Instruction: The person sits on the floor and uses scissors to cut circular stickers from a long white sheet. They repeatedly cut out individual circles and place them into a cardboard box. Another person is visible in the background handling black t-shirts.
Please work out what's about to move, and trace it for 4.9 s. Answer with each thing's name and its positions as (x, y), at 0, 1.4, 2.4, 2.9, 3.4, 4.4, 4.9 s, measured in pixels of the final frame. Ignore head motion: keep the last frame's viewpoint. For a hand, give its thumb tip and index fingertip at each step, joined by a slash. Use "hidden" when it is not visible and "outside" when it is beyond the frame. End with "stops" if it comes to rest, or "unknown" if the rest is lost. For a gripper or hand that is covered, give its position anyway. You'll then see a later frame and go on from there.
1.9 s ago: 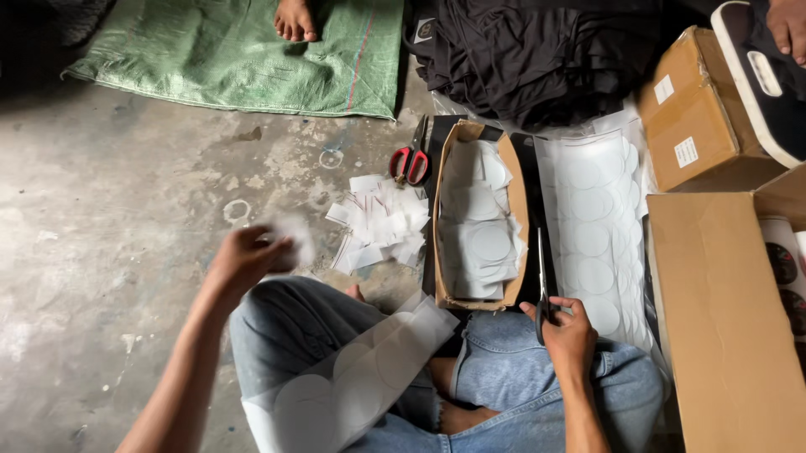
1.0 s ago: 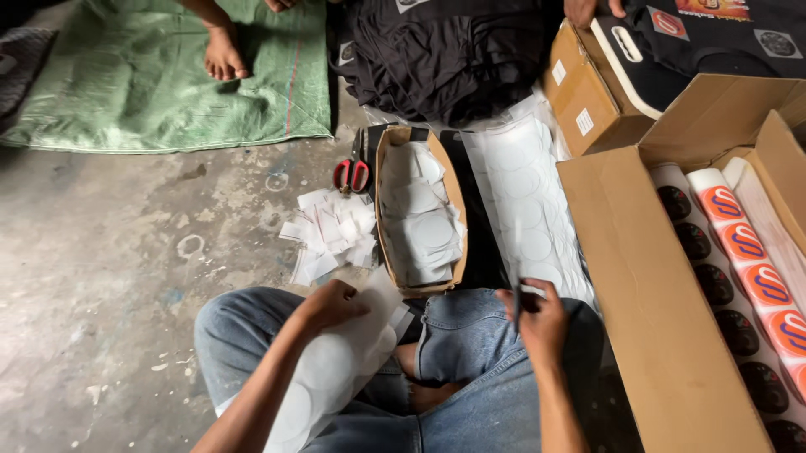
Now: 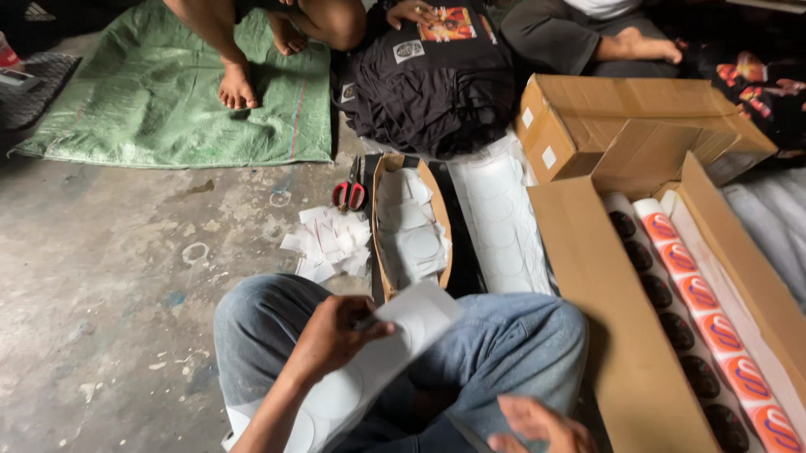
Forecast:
long white strip of round stickers: (350, 371) (366, 332) (390, 320) (395, 311) (371, 318) (379, 303) (384, 302)
left hand: (397, 336)/(375, 341) (408, 317)/(370, 325) (381, 348)/(365, 364) unknown

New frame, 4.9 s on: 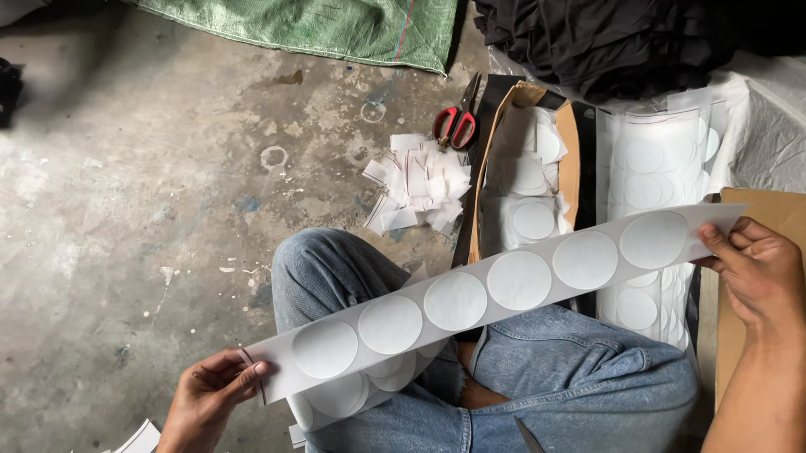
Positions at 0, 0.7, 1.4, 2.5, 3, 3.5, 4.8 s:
black-handled scissors: (530, 437) (530, 437) hidden hidden hidden (589, 412) (512, 286)
long white strip of round stickers: (486, 292) (406, 321) (464, 325) (446, 296) (444, 297) (442, 290) (390, 285)
right hand: (707, 236)/(708, 231) (622, 263)/(620, 260) (627, 271)/(622, 269) (623, 384)/(643, 357) unknown

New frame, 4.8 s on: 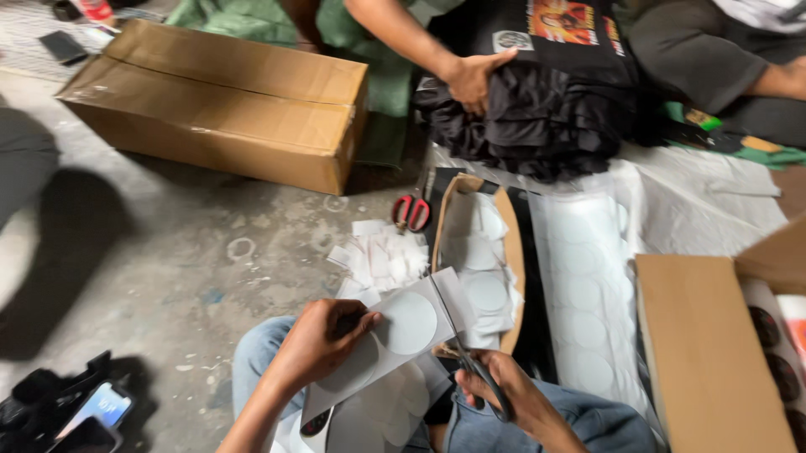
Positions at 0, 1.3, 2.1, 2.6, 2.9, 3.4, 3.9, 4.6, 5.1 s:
black-handled scissors: (467, 356) (550, 409) (516, 386) (509, 384) (507, 367) (514, 343) (581, 314) (598, 317) (595, 342)
long white strip of round stickers: (346, 365) (384, 366) (394, 370) (392, 365) (387, 357) (357, 362) (369, 366) (370, 370) (365, 360)
left hand: (379, 321)/(347, 344) (451, 312)/(422, 326) (472, 319)/(444, 329) (473, 319)/(440, 328) (475, 314)/(451, 321) (471, 302)/(448, 308) (464, 345)/(433, 342) (468, 349)/(437, 344) (450, 316)/(433, 322)
right hand: (454, 379)/(448, 375) (572, 428)/(536, 440) (515, 425)/(518, 433) (505, 435)/(506, 419) (504, 403)/(513, 416) (497, 358)/(500, 349) (538, 351)/(551, 347) (552, 357)/(564, 351) (575, 378)/(561, 363)

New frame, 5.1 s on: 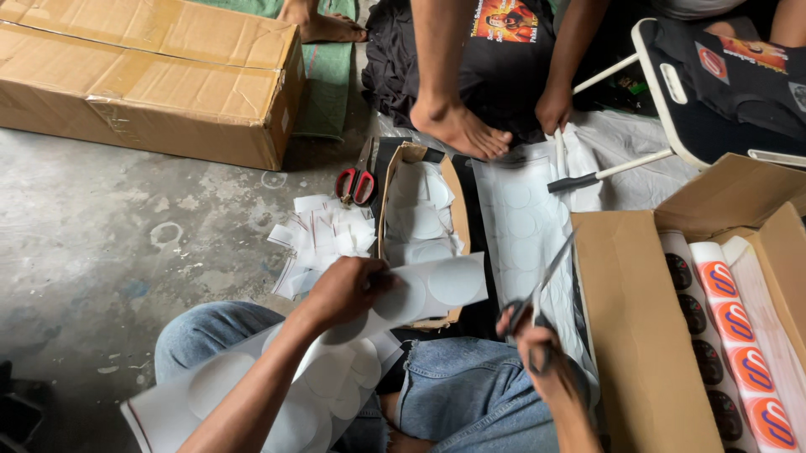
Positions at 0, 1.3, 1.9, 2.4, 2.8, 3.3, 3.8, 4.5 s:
black-handled scissors: (536, 302) (451, 343) (464, 311) (518, 275) (454, 368) (446, 340) (449, 339) (446, 319)
long white strip of round stickers: (309, 342) (320, 323) (316, 320) (364, 307) (377, 273) (383, 287) stops
left hand: (396, 289)/(379, 297) (419, 284)/(392, 291) (418, 278)/(396, 286) (407, 297)/(391, 303) (412, 262)/(384, 266) (423, 274)/(394, 278) stops
right hand: (519, 338)/(506, 325) (442, 371)/(450, 393) (447, 337)/(448, 329) (483, 307)/(490, 308) (472, 401)/(444, 401) (457, 370)/(433, 374) (441, 362)/(447, 385) (436, 341)/(440, 351)

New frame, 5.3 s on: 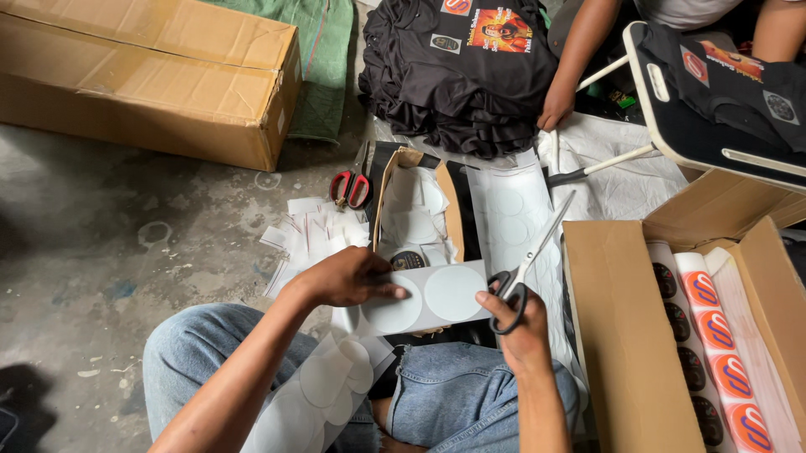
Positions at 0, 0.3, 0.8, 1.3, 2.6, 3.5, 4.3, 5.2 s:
black-handled scissors: (523, 269) (536, 278) (552, 274) (550, 278) (450, 345) (444, 333) (508, 290) (443, 346)
long white strip of round stickers: (397, 305) (399, 306) (412, 304) (398, 309) (404, 282) (385, 288) (403, 312) (419, 290)
left hand: (407, 303)/(369, 296) (415, 302)/(378, 298) (410, 304)/(383, 306) (406, 299)/(372, 297) (401, 274)/(380, 281) (399, 281)/(385, 286) (406, 308)/(384, 309) (423, 287)/(390, 288)
right hand: (481, 303)/(491, 300) (494, 308)/(505, 305) (509, 301)/(519, 296) (508, 307)/(518, 301) (461, 374)/(435, 378) (433, 357)/(442, 387) (467, 321)/(488, 330) (460, 385)/(428, 391)

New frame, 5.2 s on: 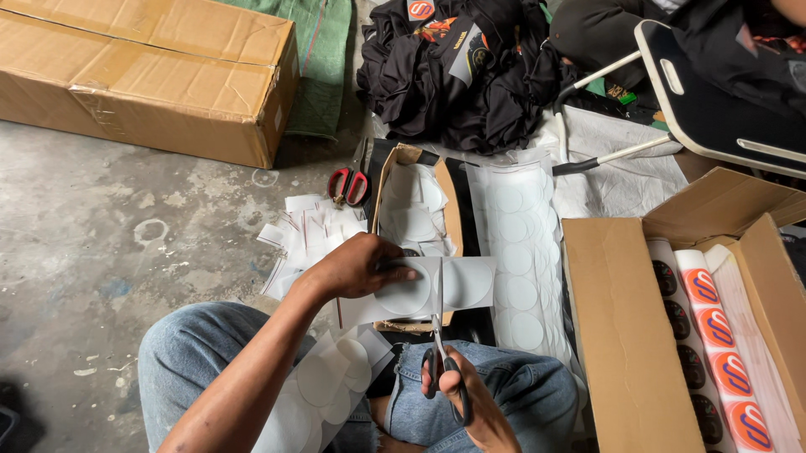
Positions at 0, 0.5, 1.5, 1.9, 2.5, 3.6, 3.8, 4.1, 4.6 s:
black-handled scissors: (440, 345) (436, 343) (448, 308) (507, 291) (525, 296) (436, 335) (435, 341) (433, 342) (425, 321)
long white strip of round stickers: (416, 288) (410, 286) (375, 310) (431, 304) (446, 307) (448, 275) (448, 275) (442, 275) (409, 273)
left hand: (419, 285)/(387, 286) (414, 280)/(383, 282) (409, 299)/(387, 301) (396, 301)/(395, 290) (422, 310)/(405, 318) (428, 279)/(405, 291) (430, 281)/(414, 292) (426, 283)/(404, 291) (418, 281)/(394, 286)
right hand: (456, 384)/(424, 390) (433, 371)/(436, 397) (423, 340)/(431, 331) (466, 321)/(477, 319) (484, 329)/(497, 326) (440, 362)/(430, 378) (424, 366)/(432, 380) (421, 368)/(435, 385) (414, 340)/(419, 351)

